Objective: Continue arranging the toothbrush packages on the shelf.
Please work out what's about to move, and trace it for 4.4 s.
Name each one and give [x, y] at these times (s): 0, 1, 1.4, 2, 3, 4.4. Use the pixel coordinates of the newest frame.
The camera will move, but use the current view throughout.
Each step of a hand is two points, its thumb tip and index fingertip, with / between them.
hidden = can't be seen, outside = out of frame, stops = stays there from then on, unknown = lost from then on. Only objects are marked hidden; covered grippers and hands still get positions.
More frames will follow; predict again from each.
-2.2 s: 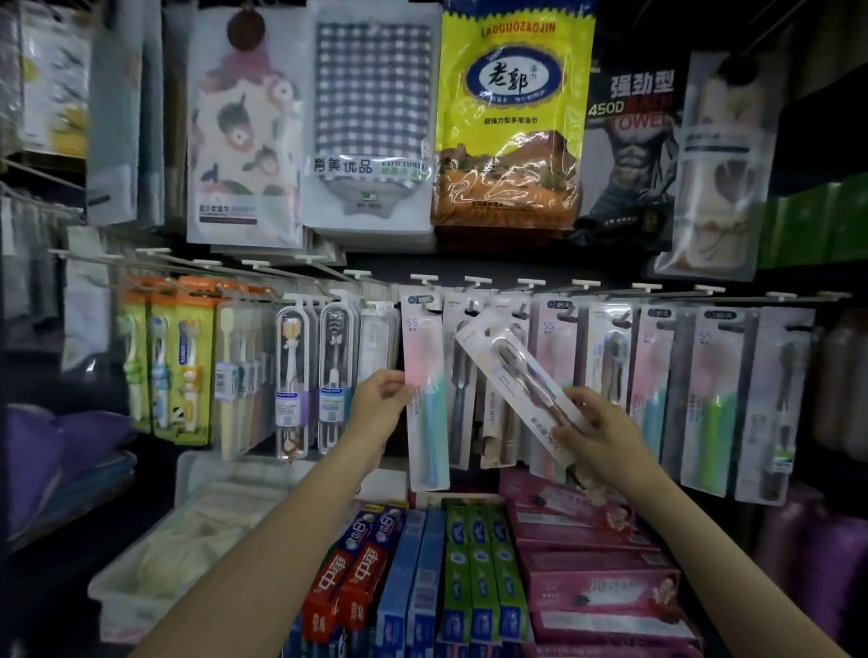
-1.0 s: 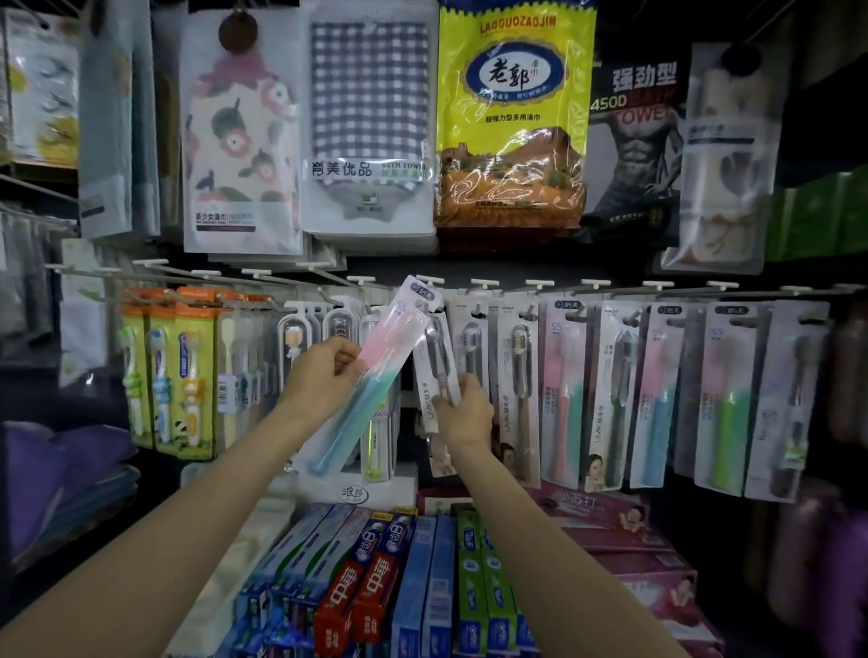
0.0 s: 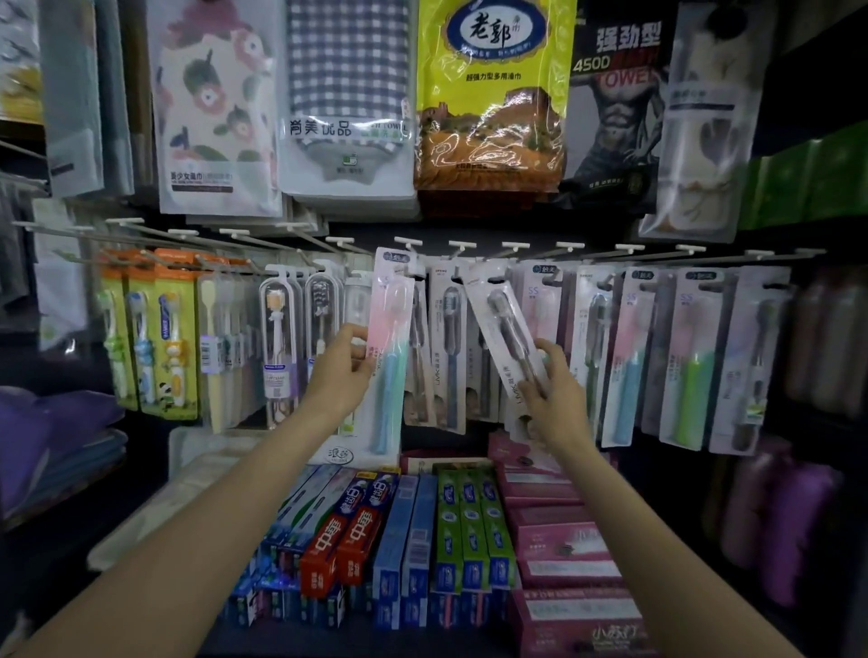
pink pack with blue toothbrush: [389, 355] [355, 336] [367, 347] [415, 363] [436, 360] [661, 355]
white pack with brown toothbrush: [513, 355] [436, 328] [430, 348] hidden hidden [409, 345]
white pack with gray-green toothbrush: [593, 355] [593, 355] [593, 355] [593, 355] [593, 355] [612, 343]
left hand: [371, 354]/[374, 335] [337, 334]/[343, 315] [350, 347]/[354, 327] [398, 367]/[397, 357] [426, 368]/[422, 368] [602, 370]/[590, 379]
right hand: [524, 378]/[531, 340] [464, 355]/[459, 317] [428, 395]/[439, 363] [418, 342]/[424, 297] [444, 348]/[428, 302] [638, 349]/[634, 320]

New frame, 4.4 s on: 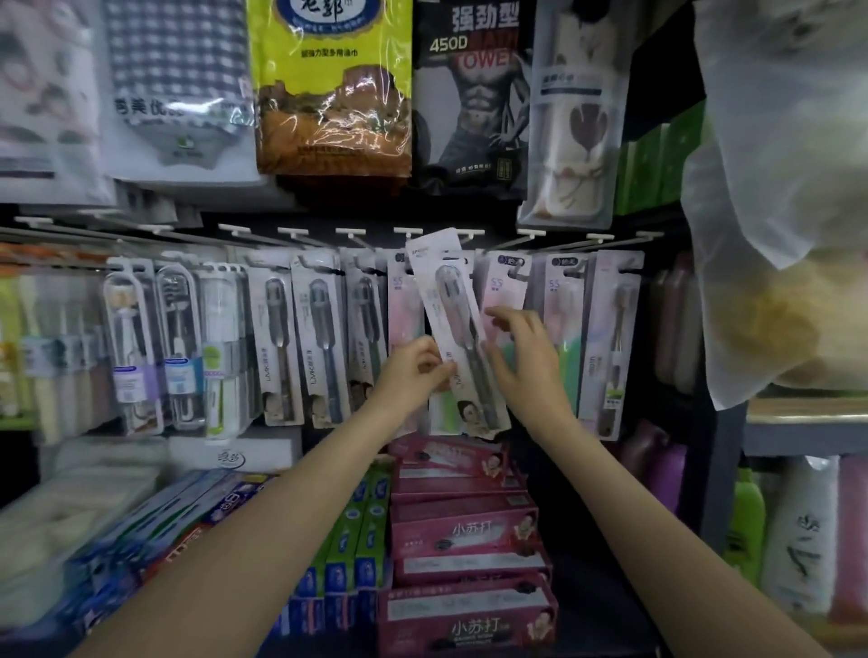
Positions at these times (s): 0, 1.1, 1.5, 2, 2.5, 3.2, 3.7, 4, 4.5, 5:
white pack with gray-green toothbrush: [458, 332] [362, 341] stops
pink pack with green toothbrush: [564, 332] [564, 332] [564, 332] [563, 339] [595, 346] [577, 398] [474, 350] [480, 349] [463, 352] [451, 334]
left hand: [457, 361]/[443, 370] [341, 362]/[338, 361] [352, 383]/[365, 363] [436, 381]/[454, 359] [484, 407]/[499, 368] [442, 400]/[455, 367] [414, 381]/[420, 348] [402, 372]/[410, 339] [421, 385]/[427, 355] [444, 369]/[432, 344]
right hand: [487, 338]/[485, 308] [395, 363]/[390, 351] [504, 393]/[524, 379] [543, 383]/[579, 368] [616, 382]/[622, 338] [581, 430]/[594, 406] [521, 387]/[512, 346] [497, 380]/[505, 344] [462, 395]/[479, 374] [428, 384]/[435, 370]

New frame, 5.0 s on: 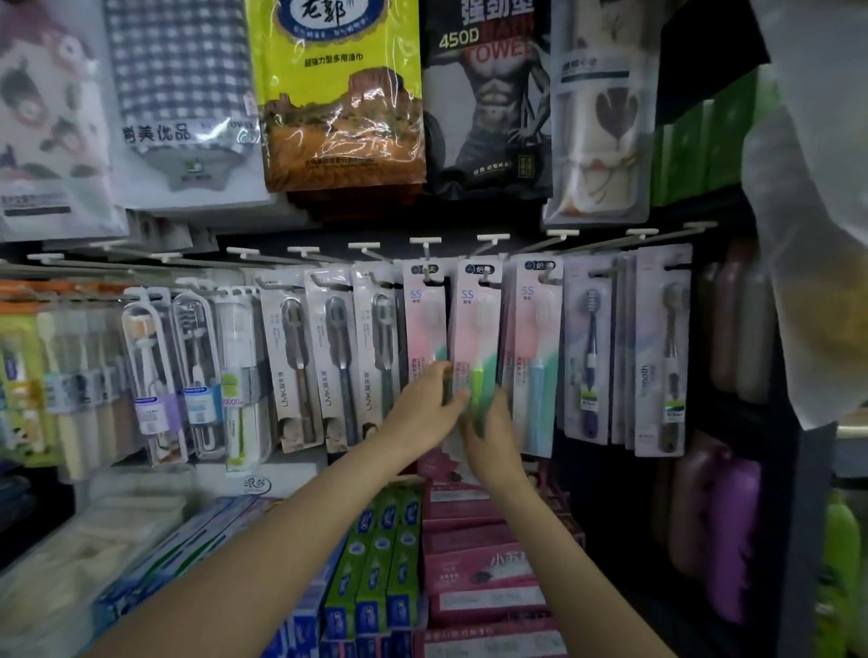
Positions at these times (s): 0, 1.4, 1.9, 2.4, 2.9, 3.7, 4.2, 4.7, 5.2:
pink pack with blue toothbrush: [537, 355] [565, 355] [577, 357] [535, 363] stops
pink pack with green toothbrush: [476, 349] [457, 360] [466, 362] [476, 363] [473, 361] [480, 365] stops
left hand: [471, 387]/[456, 359] [457, 392]/[434, 382] [469, 393]/[443, 384] [488, 396]/[457, 389] [485, 396]/[445, 375] [444, 437]/[422, 395] [263, 463]/[265, 416] [74, 465]/[70, 406] outside
right hand: [455, 403]/[461, 387] [554, 399]/[578, 371] [576, 402]/[587, 380] [603, 434]/[618, 396] [618, 415]/[653, 368] [562, 389]/[559, 349] [375, 422]/[362, 382] [246, 456]/[259, 388] [184, 478]/[226, 411]

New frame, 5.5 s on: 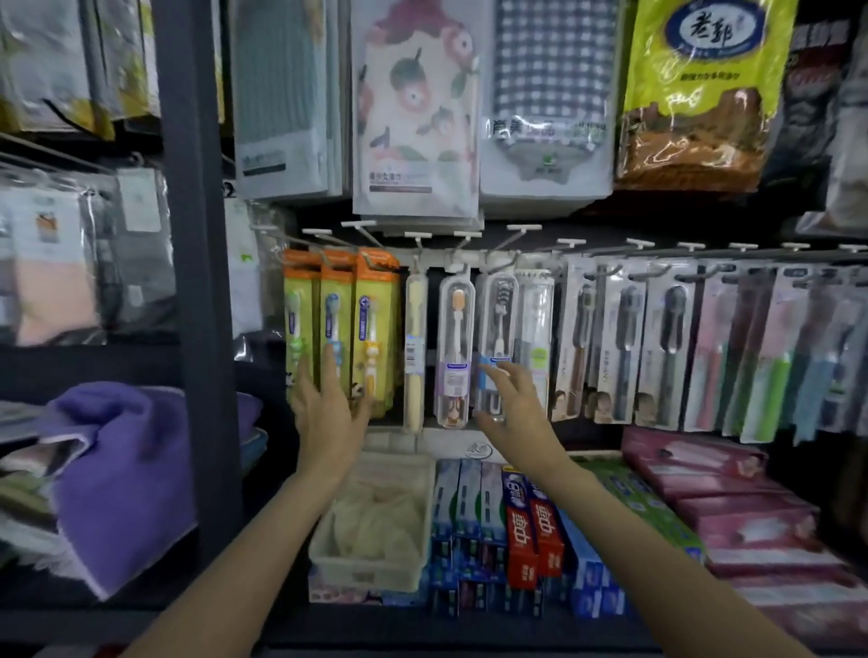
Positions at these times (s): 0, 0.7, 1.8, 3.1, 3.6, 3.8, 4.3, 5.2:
yellow pack with orange kids' toothbrush: hidden hidden [347, 398] [368, 428] [362, 441] [371, 429] [360, 378] [380, 341]
yellow pack with blue kids' toothbrush: [335, 330] [335, 330] [322, 318] [277, 326] [277, 326] [277, 326] [277, 326] [281, 305]
yellow pack with green kids' toothbrush: [300, 328] [303, 327] [302, 317] [285, 330] [284, 333] [283, 331] [282, 339] [282, 339]
left hand: [364, 390]/[326, 342] [318, 341]/[272, 316] [319, 329]/[291, 321] [301, 390]/[277, 373] [309, 392]/[269, 367] [303, 371]/[261, 350] [343, 322]/[351, 321] [348, 321]/[346, 311]
right hand: [472, 405]/[479, 360] [371, 388]/[349, 334] [364, 347]/[341, 319] [395, 386]/[388, 391] [376, 346]/[380, 342] [374, 339]/[384, 334] [363, 294]/[375, 277] [376, 308]/[368, 300]

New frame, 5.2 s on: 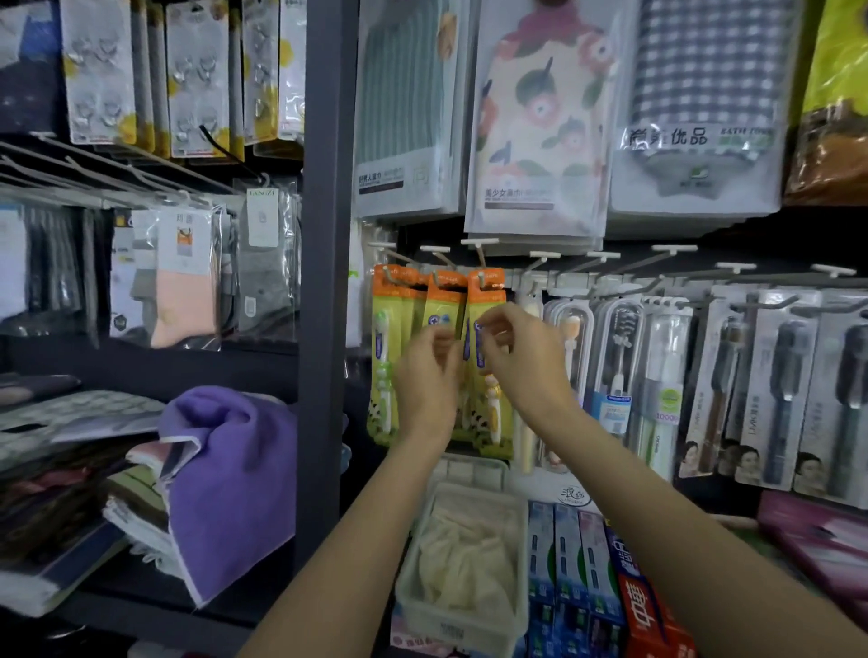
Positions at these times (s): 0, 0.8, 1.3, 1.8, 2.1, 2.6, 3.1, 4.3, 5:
yellow pack with blue kids' toothbrush: [441, 326] [427, 348] [433, 341] [435, 352] [434, 358] [434, 358] [424, 359] [434, 358] [434, 358]
yellow pack with green kids' toothbrush: [389, 355] [384, 343] [383, 340] [388, 345] [385, 341] [387, 345] [391, 339] stops
left hand: [455, 342]/[453, 331] [402, 380]/[381, 369] [389, 375]/[359, 354] [398, 379]/[379, 362] [404, 376]/[381, 364] [403, 377]/[375, 346] [409, 328]/[381, 306] [404, 337]/[378, 284] [402, 336]/[372, 298]
right hand: [489, 330]/[480, 320] [413, 384]/[463, 349] [433, 360]/[456, 350] [414, 367]/[446, 353] [412, 366]/[451, 353] [417, 388]/[441, 376] [429, 342]/[461, 283] [478, 355]/[510, 322] [497, 355]/[494, 325]

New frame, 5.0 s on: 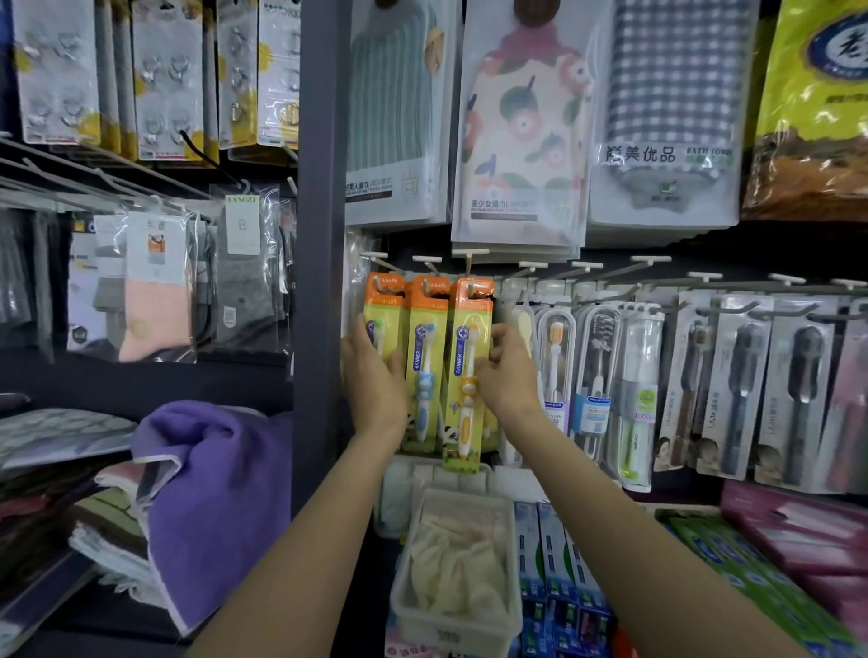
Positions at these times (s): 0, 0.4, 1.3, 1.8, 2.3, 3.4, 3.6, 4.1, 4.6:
left hand: [392, 346]/[360, 308] [393, 381]/[355, 340] [404, 417]/[397, 389] [404, 426]/[393, 407] [393, 429]/[394, 421] [389, 391]/[359, 348] [386, 397]/[362, 349] [389, 385]/[366, 359] [386, 384]/[363, 360]
right hand: [485, 362]/[481, 333] [478, 372]/[493, 342] [458, 434]/[448, 417] [442, 429]/[444, 412] [442, 426]/[444, 420] [461, 398]/[489, 367] [459, 389]/[488, 364] [480, 386]/[493, 353] [471, 387]/[482, 355]

